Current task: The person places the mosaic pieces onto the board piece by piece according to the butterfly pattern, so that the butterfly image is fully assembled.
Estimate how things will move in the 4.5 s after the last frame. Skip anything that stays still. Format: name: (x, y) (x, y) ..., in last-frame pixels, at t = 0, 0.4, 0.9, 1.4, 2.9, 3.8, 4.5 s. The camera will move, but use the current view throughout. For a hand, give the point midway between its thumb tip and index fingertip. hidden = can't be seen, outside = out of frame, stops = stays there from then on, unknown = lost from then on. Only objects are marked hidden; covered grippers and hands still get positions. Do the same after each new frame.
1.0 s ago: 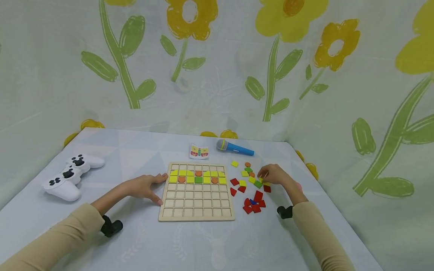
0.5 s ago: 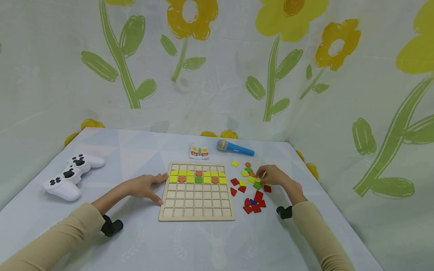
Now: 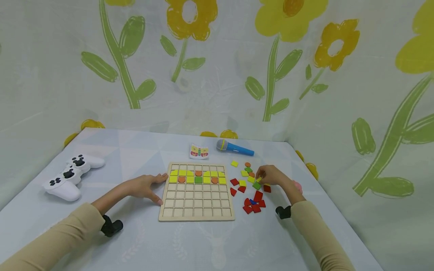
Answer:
yellow quarter-circle tile: (259, 179) (252, 175) (216, 179) (185, 186) (173, 186) stops
right hand: (256, 181) (250, 177) (214, 178) (181, 184) (174, 187) (228, 184) (240, 184)

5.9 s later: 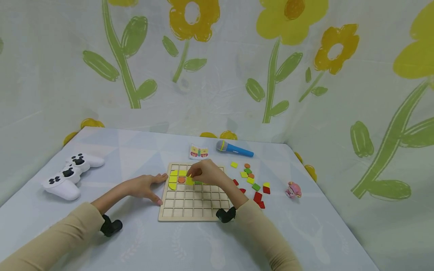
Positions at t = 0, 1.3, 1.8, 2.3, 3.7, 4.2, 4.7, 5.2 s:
yellow square tile: (189, 181) (181, 186) stops
yellow square tile: (251, 181) (251, 181) (251, 181) hidden (249, 182) (248, 182) (223, 180) (194, 185)
right hand: (188, 179) (181, 187) (200, 183) (230, 183) (248, 183) (246, 183) (220, 179) (193, 184)

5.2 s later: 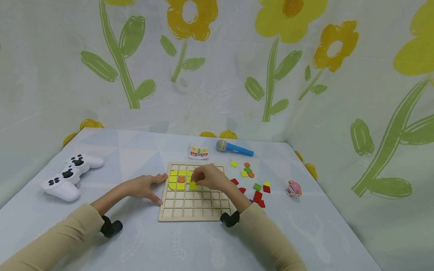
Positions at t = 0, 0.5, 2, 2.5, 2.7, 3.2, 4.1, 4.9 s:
green square tile: (257, 187) (257, 187) (257, 187) (257, 187) (258, 185) (255, 183) (202, 185) (199, 185)
right hand: (192, 184) (189, 185) (231, 181) (251, 185) (255, 186) (248, 183) (197, 184) (195, 185)

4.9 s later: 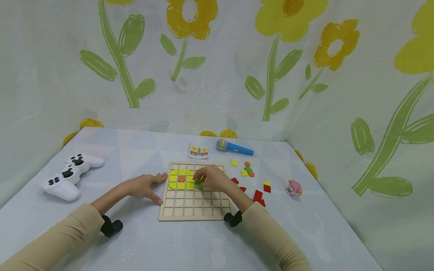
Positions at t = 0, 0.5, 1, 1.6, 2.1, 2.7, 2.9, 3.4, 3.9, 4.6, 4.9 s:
yellow square tile: (244, 173) (244, 173) (244, 173) (244, 173) (244, 173) (243, 173) (244, 172) (232, 170) (212, 178) (207, 186) (207, 186)
right hand: (195, 184) (196, 186) (204, 179) (223, 166) (236, 164) (241, 174) (241, 174) (230, 169) (210, 177) (206, 184) (213, 175)

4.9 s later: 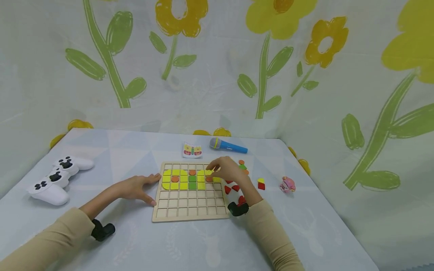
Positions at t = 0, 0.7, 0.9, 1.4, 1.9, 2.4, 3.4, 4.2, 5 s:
yellow square tile: (228, 161) (229, 162) (228, 164) (228, 166) (219, 169) (210, 184) stops
right hand: (207, 174) (224, 164) (226, 166) (226, 167) (218, 168) (208, 181) (227, 178) (259, 181) (259, 183)

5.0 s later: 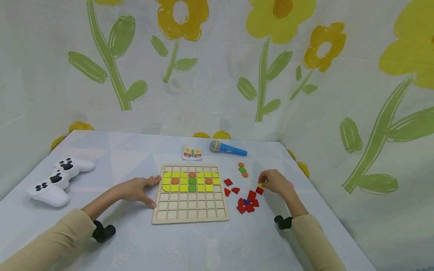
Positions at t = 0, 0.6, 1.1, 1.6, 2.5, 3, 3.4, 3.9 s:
yellow quarter-circle tile: (260, 185) (240, 183) (222, 186) (217, 187) stops
red quarter-circle tile: (227, 192) (227, 192) (227, 192) (227, 192) (227, 192) (227, 191) (227, 189) (207, 183)
right hand: (259, 185) (238, 184) (221, 185) (217, 187) (223, 190) (224, 193) (224, 190) (204, 184)

